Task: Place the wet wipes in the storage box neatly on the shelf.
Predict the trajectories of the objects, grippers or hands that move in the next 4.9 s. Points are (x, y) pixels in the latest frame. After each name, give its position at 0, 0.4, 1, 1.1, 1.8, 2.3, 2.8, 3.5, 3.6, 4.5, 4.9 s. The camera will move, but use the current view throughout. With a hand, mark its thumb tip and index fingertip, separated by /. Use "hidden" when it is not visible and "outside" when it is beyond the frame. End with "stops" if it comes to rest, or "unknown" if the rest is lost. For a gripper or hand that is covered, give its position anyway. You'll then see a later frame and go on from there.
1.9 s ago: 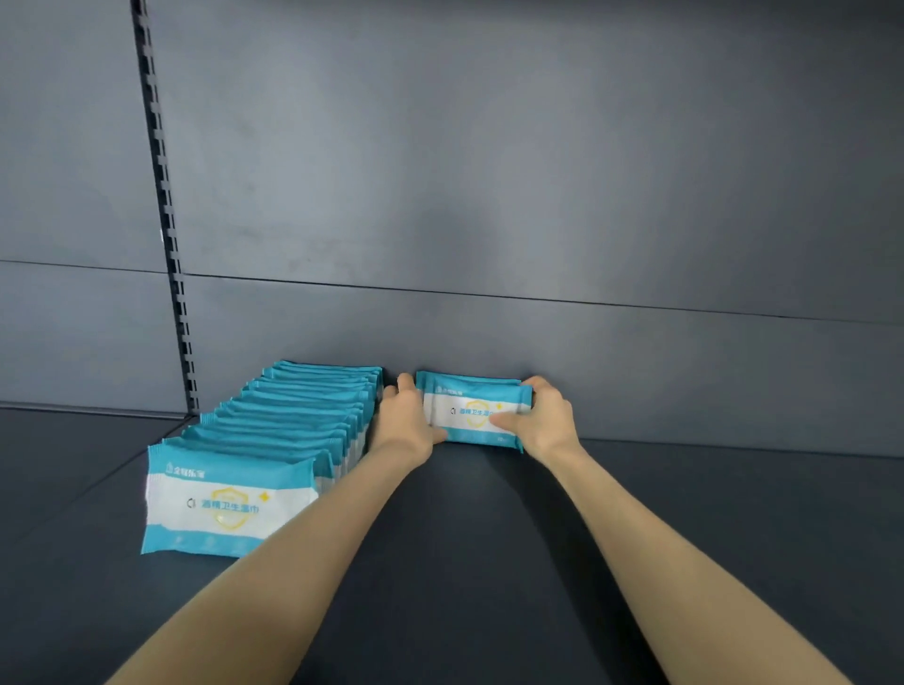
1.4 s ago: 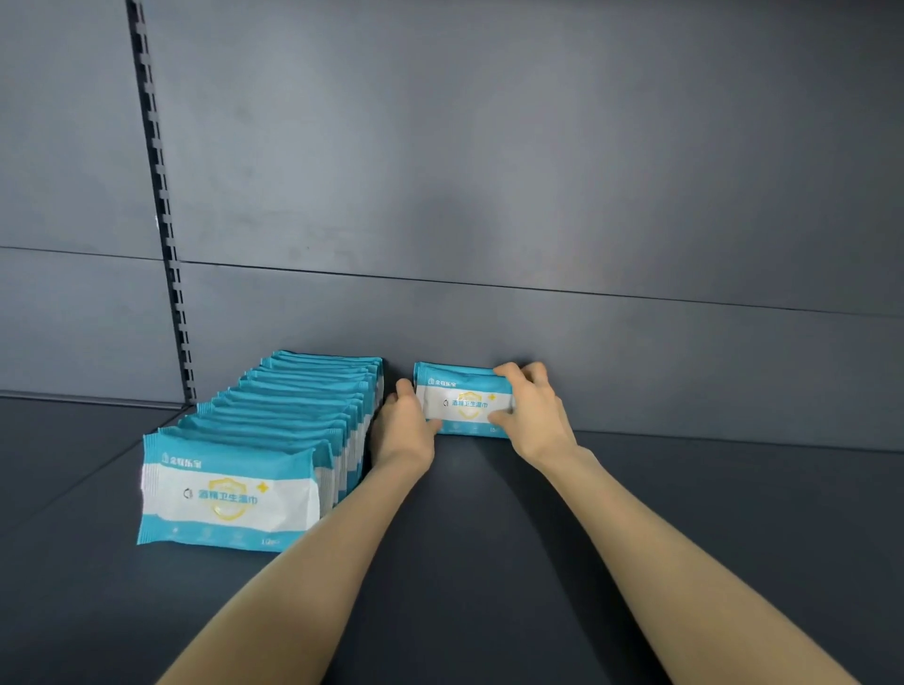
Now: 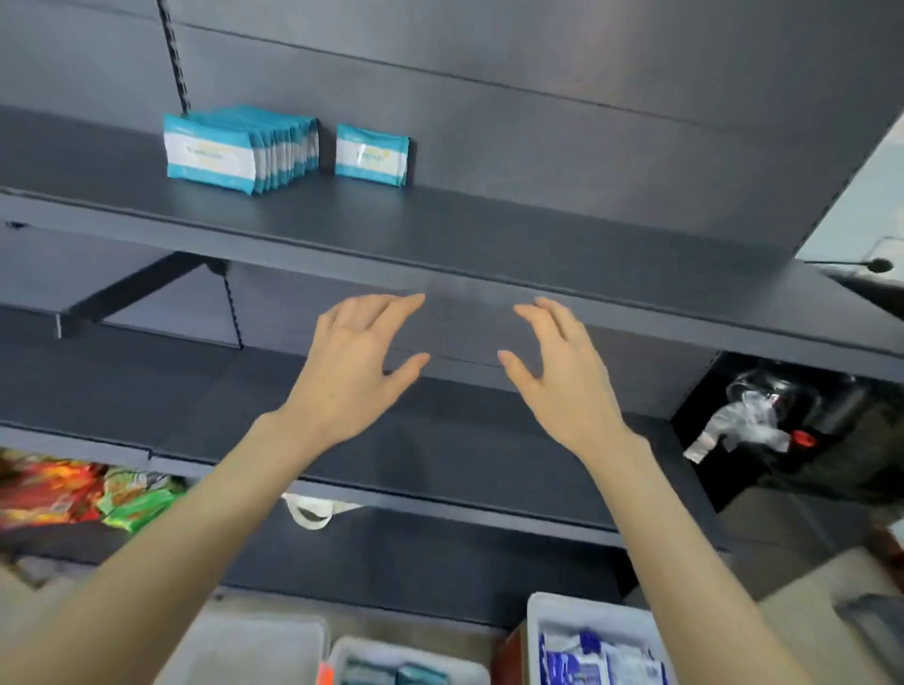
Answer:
teal and white wet wipes pack: hidden outside outside outside outside outside (290, 454) (236, 166) (255, 162) (354, 140) (353, 147)
teal and white wet wipes pack: hidden outside outside outside outside (410, 676) (359, 416) (317, 125) (329, 115) (392, 145) (389, 163)
left hand: (424, 353)/(414, 300) (408, 569)/(401, 530) outside outside outside outside (290, 446)/(286, 431) (217, 151)/(223, 140) (234, 143)/(238, 138) (347, 139)/(345, 123) (339, 141)/(359, 127)
right hand: (506, 345)/(517, 301) (468, 569)/(475, 534) outside outside outside (412, 684)/(414, 670) (368, 415)/(365, 406) (321, 149)/(336, 94) (338, 123)/(345, 96) (407, 149)/(416, 133) (399, 168)/(409, 159)

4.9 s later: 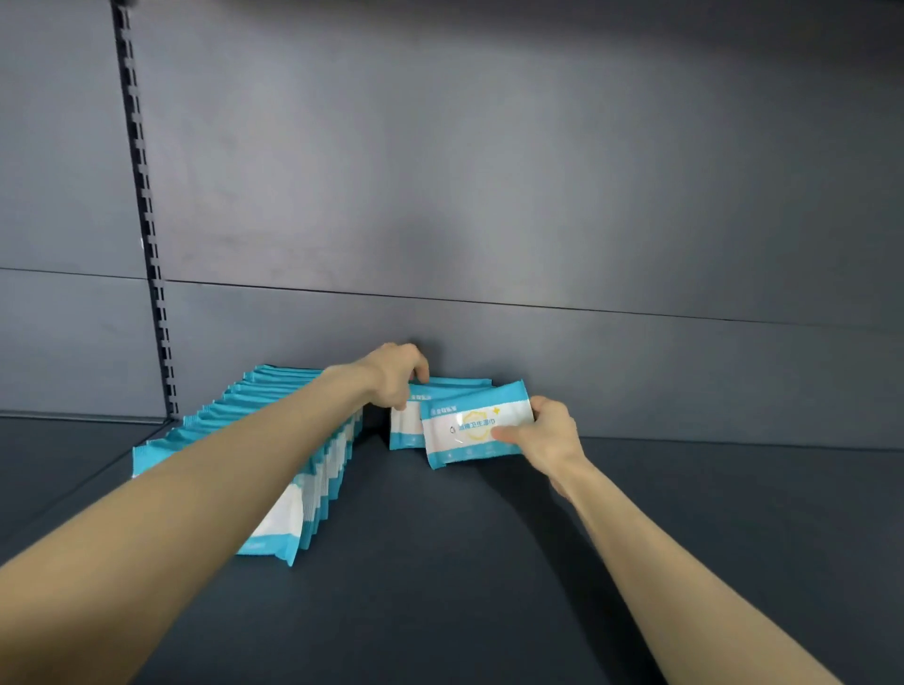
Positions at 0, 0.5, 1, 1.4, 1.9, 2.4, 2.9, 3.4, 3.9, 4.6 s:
teal and white wet wipes pack: (477, 424) (441, 425) stops
left hand: (401, 400)/(422, 374) (421, 418)/(428, 370) (422, 411)/(429, 373) (411, 420)/(417, 376) (455, 360)/(459, 313) outside/(728, 574) outside outside outside outside
right hand: (494, 430)/(504, 413) (454, 433)/(486, 377) (451, 422)/(476, 381) (450, 440)/(470, 376) (503, 384)/(526, 319) outside outside outside outside outside

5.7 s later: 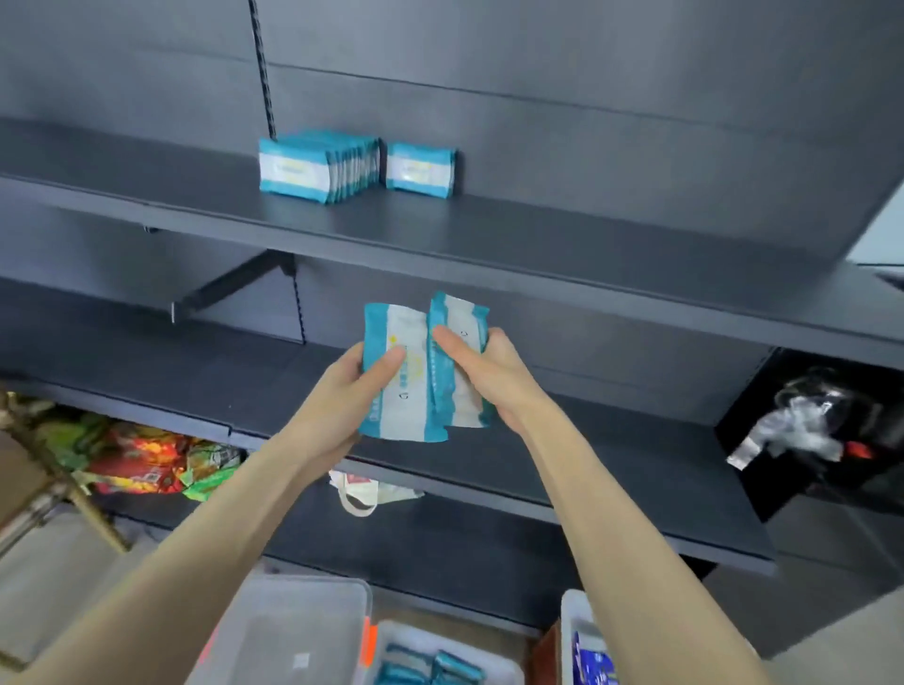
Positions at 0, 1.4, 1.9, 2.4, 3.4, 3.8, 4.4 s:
teal and white wet wipes pack: (403, 373) (384, 125) (400, 164) (403, 182) (402, 167) (406, 171) hidden
teal and white wet wipes pack: (460, 360) (428, 161) (442, 173) (445, 186) (418, 170) (415, 130) (412, 173)
left hand: (405, 353)/(412, 350) (382, 131)/(381, 109) (408, 152)/(415, 145) (394, 173)/(408, 156) (394, 165)/(410, 139) (408, 149)/(417, 134) (399, 175)/(417, 136)
right hand: (421, 324)/(445, 334) (442, 173)/(448, 162) (455, 172)/(458, 170) (463, 188)/(463, 176) (436, 174)/(439, 162) (421, 151)/(437, 146) (431, 188)/(444, 139)

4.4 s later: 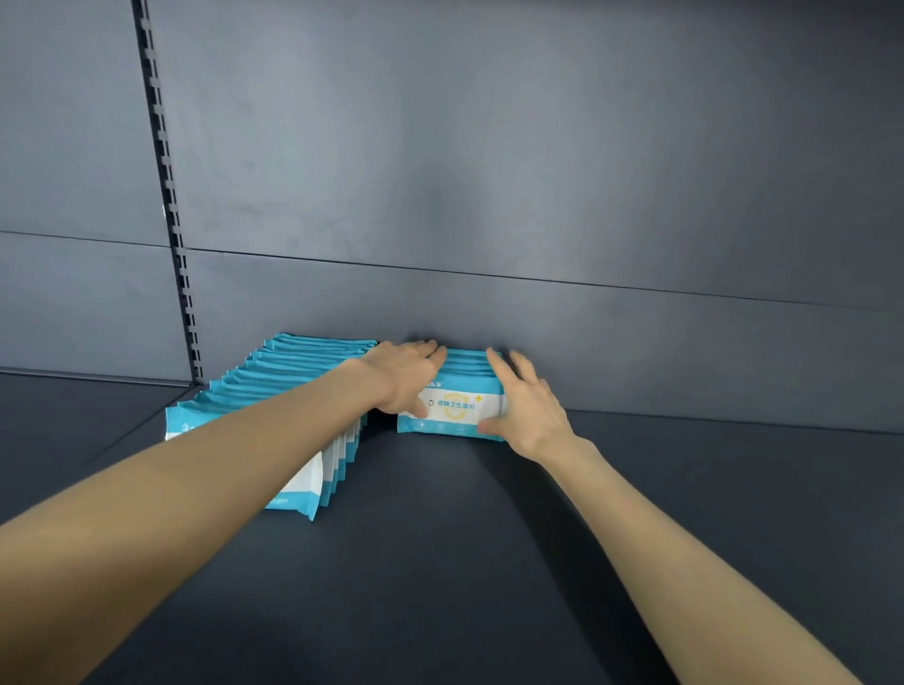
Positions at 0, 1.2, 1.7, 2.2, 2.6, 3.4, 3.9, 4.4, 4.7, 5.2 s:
teal and white wet wipes pack: hidden hidden hidden outside outside outside outside outside outside (423, 498)
teal and white wet wipes pack: hidden hidden hidden hidden hidden outside outside outside outside (566, 486)
left hand: (425, 405)/(443, 339) (565, 385)/(553, 298) outside outside outside outside outside outside outside (420, 462)/(410, 440)
right hand: (481, 422)/(491, 344) (638, 410)/(644, 337) outside outside outside outside outside outside outside (599, 517)/(601, 465)

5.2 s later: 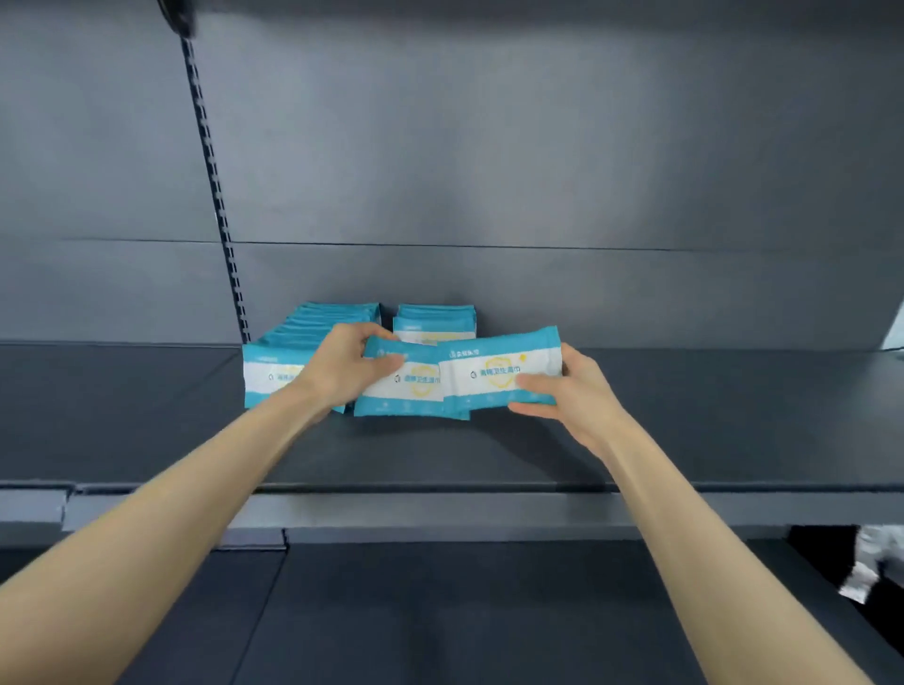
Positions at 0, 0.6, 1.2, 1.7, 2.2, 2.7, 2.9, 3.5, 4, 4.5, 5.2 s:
teal and white wet wipes pack: (410, 380) (423, 341) hidden hidden hidden hidden hidden hidden hidden hidden hidden
teal and white wet wipes pack: (500, 370) (477, 352) (441, 348) (432, 350) stops
left hand: (405, 355)/(399, 345) (415, 325)/(416, 319) (410, 345)/(417, 302) (420, 349)/(423, 302) (419, 346)/(421, 301) (474, 325)/(471, 268) (550, 424)/(535, 356) outside outside outside outside
right hand: (515, 380)/(519, 353) (489, 350)/(491, 337) (454, 345)/(472, 327) (452, 356)/(448, 307) (450, 354)/(449, 305) (519, 334)/(524, 283) (607, 436)/(611, 375) outside outside outside outside

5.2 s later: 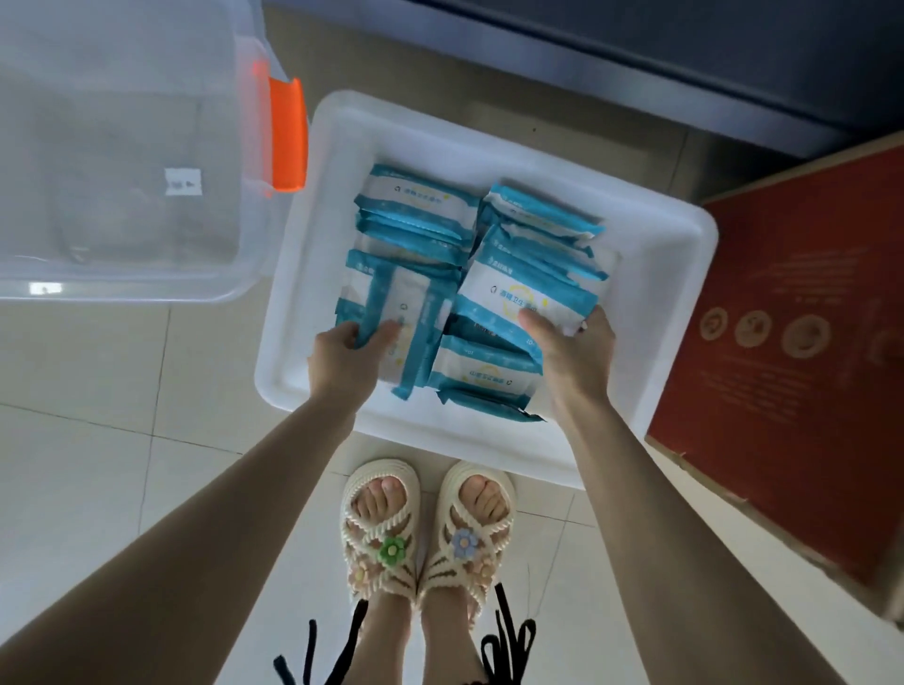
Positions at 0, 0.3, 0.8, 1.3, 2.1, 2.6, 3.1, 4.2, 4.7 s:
teal and white wet wipes pack: (400, 326) (329, 384) hidden hidden hidden hidden hidden hidden hidden
teal and white wet wipes pack: (521, 301) (618, 323) hidden hidden hidden hidden hidden hidden hidden
left hand: (395, 317)/(388, 335) (326, 395)/(339, 351) unknown
right hand: (518, 313)/(546, 294) (607, 361)/(632, 296) unknown

